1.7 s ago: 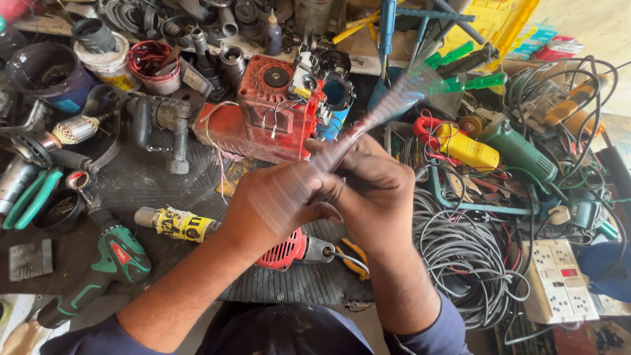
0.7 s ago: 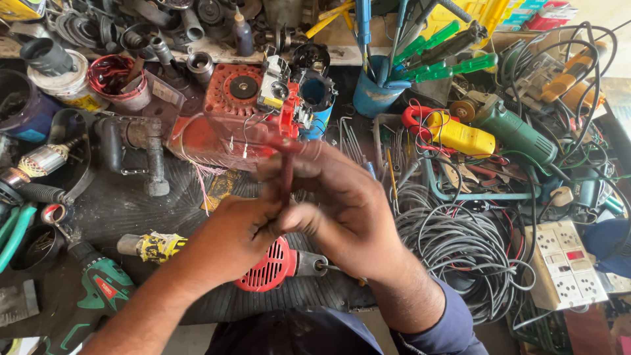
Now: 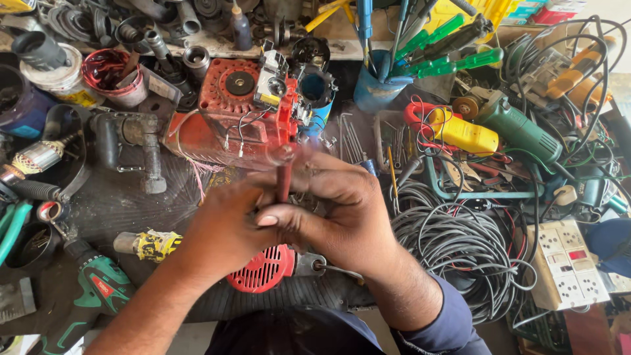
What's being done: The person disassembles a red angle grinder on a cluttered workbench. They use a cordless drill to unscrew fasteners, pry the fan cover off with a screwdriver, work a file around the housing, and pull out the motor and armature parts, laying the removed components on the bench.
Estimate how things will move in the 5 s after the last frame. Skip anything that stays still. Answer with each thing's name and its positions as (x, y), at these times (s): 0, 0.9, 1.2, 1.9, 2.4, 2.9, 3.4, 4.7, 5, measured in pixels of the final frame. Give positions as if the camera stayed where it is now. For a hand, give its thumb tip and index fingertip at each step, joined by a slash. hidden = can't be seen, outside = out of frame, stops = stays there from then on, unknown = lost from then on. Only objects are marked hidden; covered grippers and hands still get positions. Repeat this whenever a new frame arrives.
red rebar T-handle wrench: (284, 173) (290, 161) (282, 171) (261, 124) outside (56, 291) (117, 279) (190, 304) (186, 305)
left hand: (287, 231)/(286, 185) (291, 228)/(286, 213) (283, 231)/(297, 218) (276, 208)/(260, 191) (152, 290)/(131, 273) (182, 291)/(174, 283) (182, 291)/(180, 273) (224, 263)/(241, 237) (221, 266)/(239, 239)
right hand: (266, 221)/(263, 182) (297, 227)/(285, 211) (291, 247)/(281, 230) (290, 244)/(282, 237) (286, 240)/(280, 234) (288, 241)/(280, 229) (286, 242)/(278, 229) (285, 241)/(276, 229) (284, 246)/(280, 232)

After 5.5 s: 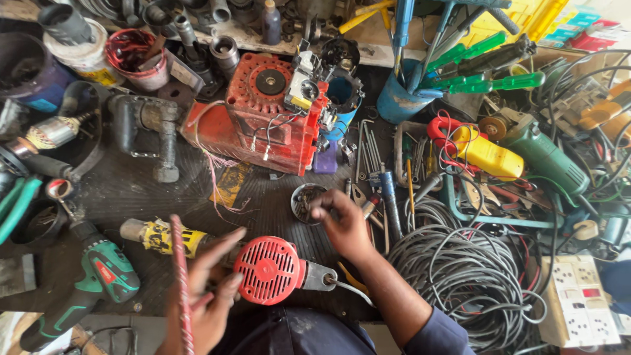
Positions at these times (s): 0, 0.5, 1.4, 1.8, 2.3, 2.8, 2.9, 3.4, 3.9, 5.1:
red rebar T-handle wrench: (183, 301) outside outside outside outside (148, 349) (160, 325) outside outside (194, 336)
red grinder with yellow-labelled nose: (260, 268) (260, 268) (260, 268) (255, 270) (221, 307) (251, 274) (260, 267) stops
left hand: (226, 272)/(223, 239) outside/(92, 326) outside/(78, 320) outside/(102, 327) (204, 344)/(234, 310) (243, 306)/(253, 248) (244, 302)/(254, 243) (173, 295)/(226, 227) outside outside
right hand: (311, 213)/(312, 209) (341, 189)/(340, 174) (318, 254)/(320, 239) (290, 285)/(293, 269) outside (190, 307)/(186, 306) (241, 323)/(168, 325) outside (140, 323)/(158, 276) (197, 327)/(194, 308)

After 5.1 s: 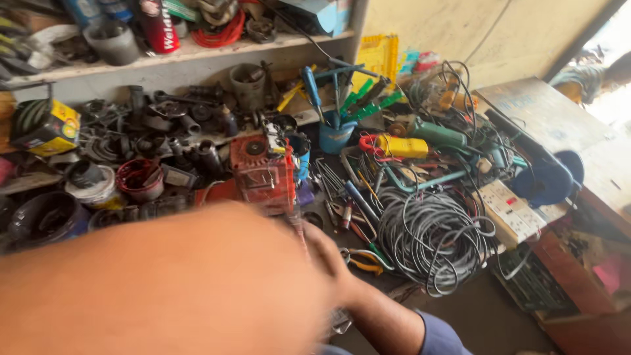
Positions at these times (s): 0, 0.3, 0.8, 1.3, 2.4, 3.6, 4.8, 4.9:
red rebar T-handle wrench: (301, 235) (303, 248) (309, 299) (316, 352) hidden (288, 229) (300, 243) (304, 251)
left hand: (226, 244)/(230, 224) (218, 237)/(224, 214) (236, 244)/(248, 216) (239, 246)/(256, 212) (263, 238)/(284, 191) (300, 264)/(286, 246) (299, 291)/(286, 270) (305, 303)/(285, 269)
right hand: (292, 264)/(283, 262) (298, 275)/(289, 253) (309, 267)/(288, 253) (298, 279)/(286, 262) (302, 269)/(295, 269) (294, 269)/(283, 249) (289, 279)/(281, 256) (289, 285)/(279, 263)

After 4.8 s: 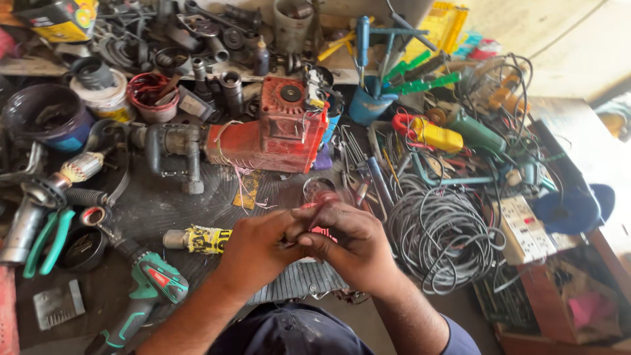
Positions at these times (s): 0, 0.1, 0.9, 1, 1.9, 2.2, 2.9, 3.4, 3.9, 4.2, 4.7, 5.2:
red rebar T-handle wrench: (320, 205) (322, 214) (578, 119) (552, 124) (422, 157) (427, 161) (363, 205) (362, 207) (383, 174) (383, 178) (383, 184) (386, 203)
red grinder with yellow-labelled nose: (314, 237) (314, 237) (300, 230) (300, 233) (303, 228) (305, 227) (303, 226) (310, 232) (280, 240) (280, 239) (311, 213) (317, 214)
left hand: (305, 253)/(296, 229) (307, 266)/(294, 227) (292, 254)/(286, 247) (293, 255)/(288, 247) (292, 254)/(283, 245) (293, 253)/(283, 245) (291, 251)/(285, 245) (296, 245)/(284, 234) (356, 235)/(349, 225) (363, 236)/(358, 213) (346, 240)/(344, 225) (346, 251)/(357, 238)
right hand: (304, 240)/(301, 214) (303, 247)/(298, 221) (517, 162)/(513, 139) (502, 164)/(497, 144) (389, 206)/(375, 188) (390, 208)/(375, 189) (354, 248)/(349, 231) (358, 243)/(353, 236) (415, 283)/(404, 259) (427, 225)/(377, 216) (408, 147)/(364, 181) (408, 169)/(385, 196)

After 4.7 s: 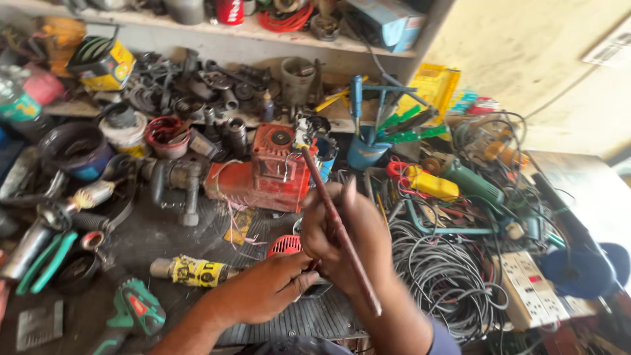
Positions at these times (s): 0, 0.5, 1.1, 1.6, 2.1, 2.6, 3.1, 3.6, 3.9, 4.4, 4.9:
red rebar T-handle wrench: (335, 225) (348, 246) (351, 237) (352, 249) (348, 253) (339, 244) (332, 240) (341, 250) (344, 248) (349, 249) (343, 241)
left hand: (316, 283)/(318, 268) (312, 295)/(326, 281) (330, 302)/(342, 246) (326, 294)/(323, 261) (326, 294)/(331, 262) (324, 292)/(324, 262) (327, 287)/(317, 274) (324, 288)/(317, 258) (322, 293)/(320, 273) (329, 290)/(317, 278) (331, 297)/(323, 275)
right hand: (358, 191)/(320, 221) (358, 211)/(337, 237) (330, 254)/(331, 244) (331, 283)/(329, 260) (340, 285)/(328, 260) (334, 279)/(327, 260) (327, 280)/(322, 268) (329, 282)/(316, 269) (329, 282)/(315, 258) (325, 281)/(310, 256) (322, 281)/(304, 242)

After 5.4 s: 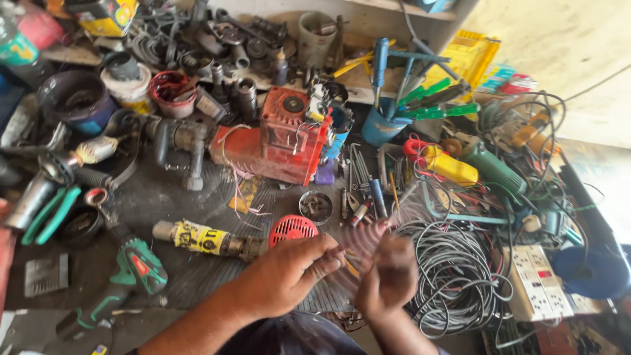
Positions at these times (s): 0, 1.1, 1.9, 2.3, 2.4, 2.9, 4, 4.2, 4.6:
red rebar T-handle wrench: (380, 232) (311, 265) (290, 224) (392, 162) (362, 153) (179, 246) (153, 308) (186, 319) (290, 165)
red grinder with yellow-labelled nose: (286, 235) (286, 235) (286, 235) (286, 235) (286, 235) (288, 255) (279, 267) (280, 269) (296, 253)
left hand: (334, 267)/(331, 259) (268, 280)/(264, 261) (262, 243)/(259, 218) (324, 202)/(322, 181) (323, 201)/(318, 185) (232, 235)/(225, 229) (224, 273)/(219, 263) (252, 276)/(249, 268) (289, 218)/(281, 213)
right hand: (353, 257)/(364, 251) (335, 279)/(343, 277) (325, 196)/(324, 187) (336, 205)/(332, 192) (331, 200)/(327, 188) (322, 304)/(308, 269) (316, 314)/(305, 280) (316, 311)/(307, 275) (324, 264)/(318, 240)

